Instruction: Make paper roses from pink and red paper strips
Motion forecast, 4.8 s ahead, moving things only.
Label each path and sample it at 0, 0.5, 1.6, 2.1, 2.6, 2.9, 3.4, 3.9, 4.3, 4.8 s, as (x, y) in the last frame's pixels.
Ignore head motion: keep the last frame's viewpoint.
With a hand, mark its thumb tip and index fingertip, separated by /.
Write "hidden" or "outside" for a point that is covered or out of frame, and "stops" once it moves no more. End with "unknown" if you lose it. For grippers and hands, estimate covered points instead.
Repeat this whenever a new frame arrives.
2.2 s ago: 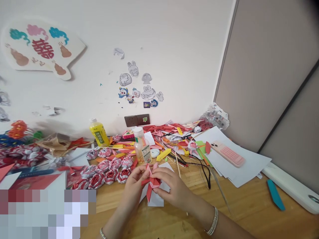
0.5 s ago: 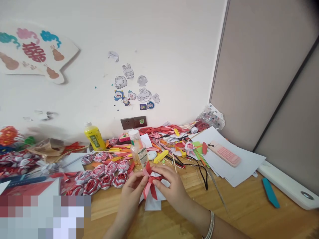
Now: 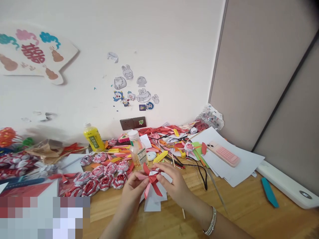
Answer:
pink and red paper rose: (151, 180) (148, 178) (152, 178) (156, 179) (156, 182) (160, 185) (163, 185) (152, 173) (157, 180) (160, 174)
stack of white paper slips: (153, 202) (153, 202) (153, 202) (149, 201) (146, 198) (137, 194) (139, 193) (148, 199) stops
left hand: (149, 178)/(146, 181) (144, 175)/(144, 174) (153, 183)/(156, 179) (154, 186)/(157, 182) (154, 188)/(157, 189) (159, 193)/(164, 186) (160, 194)/(164, 186) (150, 178)/(147, 167) (156, 184)/(157, 174) (151, 183)/(150, 177)
right hand: (158, 175)/(152, 166) (157, 175)/(153, 170) (156, 177)/(155, 181) (160, 171)/(155, 174) (158, 172)/(159, 177) (160, 173)/(157, 172) (161, 173)/(161, 173) (163, 169)/(163, 168) (164, 182)/(159, 179) (167, 177)/(162, 175)

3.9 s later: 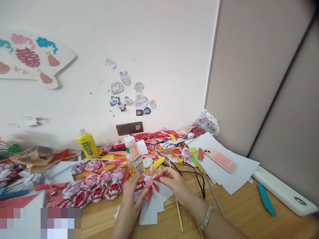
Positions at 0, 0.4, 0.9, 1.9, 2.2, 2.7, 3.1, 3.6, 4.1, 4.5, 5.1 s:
pink and red paper rose: (149, 182) (153, 189) (156, 182) (156, 187) (154, 195) (151, 196) (156, 210) (157, 210) (155, 209) stops
stack of white paper slips: (146, 210) (146, 210) (140, 210) (141, 211) (128, 214) stops
left hand: (145, 187)/(143, 175) (152, 194)/(153, 183) (147, 193)/(146, 186) (142, 196)/(148, 192) (151, 192)/(152, 186) (148, 195)/(150, 192) (156, 198)/(149, 199) (156, 197)/(148, 201) (155, 199)/(151, 201) (151, 200)/(152, 204) (151, 192)/(148, 197)
right hand: (159, 178)/(159, 176) (161, 191)/(156, 188) (164, 186)/(158, 183) (159, 177)/(158, 178) (152, 188)/(152, 188) (150, 191)/(153, 193) (150, 194)/(156, 194) (152, 199)/(155, 197) (154, 199)/(153, 199) (156, 200)/(152, 202) (152, 196)/(149, 200)

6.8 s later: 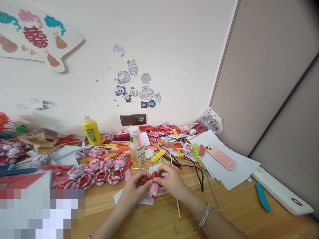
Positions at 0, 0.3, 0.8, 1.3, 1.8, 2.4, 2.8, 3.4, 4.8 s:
pink and red paper rose: (154, 186) (152, 192) (152, 195) (151, 196) (152, 197) (154, 199) (152, 201) (149, 201) (155, 190)
left hand: (155, 180)/(152, 179) (154, 182)/(150, 186) (153, 184)/(150, 188) (152, 183)/(149, 189) (152, 187)/(152, 187) (151, 193)/(150, 192) (153, 183)/(149, 188) (152, 182)/(146, 186) (154, 181)/(151, 178)
right hand: (154, 180)/(156, 177) (151, 185)/(155, 181) (152, 187)/(155, 184) (151, 188)/(154, 184) (152, 189)/(152, 187) (154, 190)/(150, 190) (151, 190)/(147, 190) (157, 192)/(145, 197) (156, 179)/(153, 178)

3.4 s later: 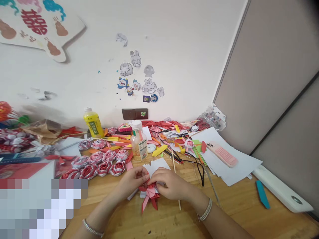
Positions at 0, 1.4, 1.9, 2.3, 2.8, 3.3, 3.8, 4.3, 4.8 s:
pink and red paper rose: (151, 193) (156, 183) (154, 177) (154, 178) (155, 181) (155, 187) (154, 188) (153, 190) (153, 192)
left hand: (154, 175)/(147, 179) (156, 174)/(153, 171) (153, 171)/(152, 171) (152, 173)/(152, 169) (154, 174)/(151, 177) (157, 178)/(152, 182) (154, 177)/(153, 182) (151, 181)/(151, 184) (154, 179)/(152, 182)
right hand: (158, 185)/(147, 188) (157, 172)/(154, 171) (159, 169)/(154, 170) (155, 170)/(154, 171) (155, 173)/(156, 175) (156, 179)/(156, 179) (155, 179)/(156, 179) (155, 183)/(153, 181) (155, 183)/(154, 183)

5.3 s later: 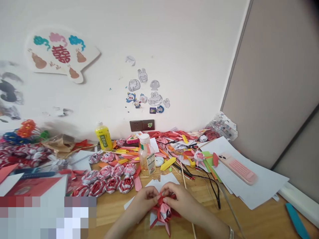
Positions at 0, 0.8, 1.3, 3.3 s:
pink and red paper rose: (163, 210) (167, 197) (170, 191) (200, 138)
left hand: (164, 196)/(158, 202) (170, 199)/(161, 181) (166, 195)/(156, 174) (170, 211)/(167, 189)
right hand: (166, 202)/(159, 198) (168, 188)/(167, 186) (170, 176)/(172, 178) (194, 139)/(194, 136)

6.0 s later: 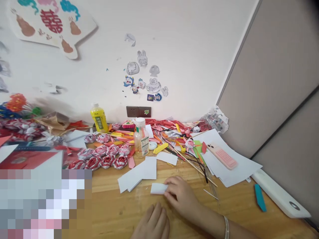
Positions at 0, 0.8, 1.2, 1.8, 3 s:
small white paper slip: (159, 189) (158, 197) stops
left hand: (164, 225)/(168, 219) (173, 233)/(167, 208) (175, 236)/(167, 208) (175, 238)/(168, 208) unknown

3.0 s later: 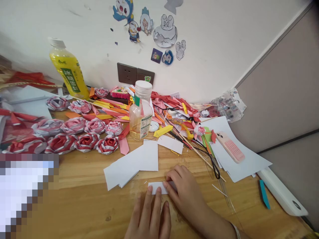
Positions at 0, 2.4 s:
small white paper slip: (158, 188) (162, 183)
right hand: (166, 181)/(167, 184) (164, 186)/(162, 181)

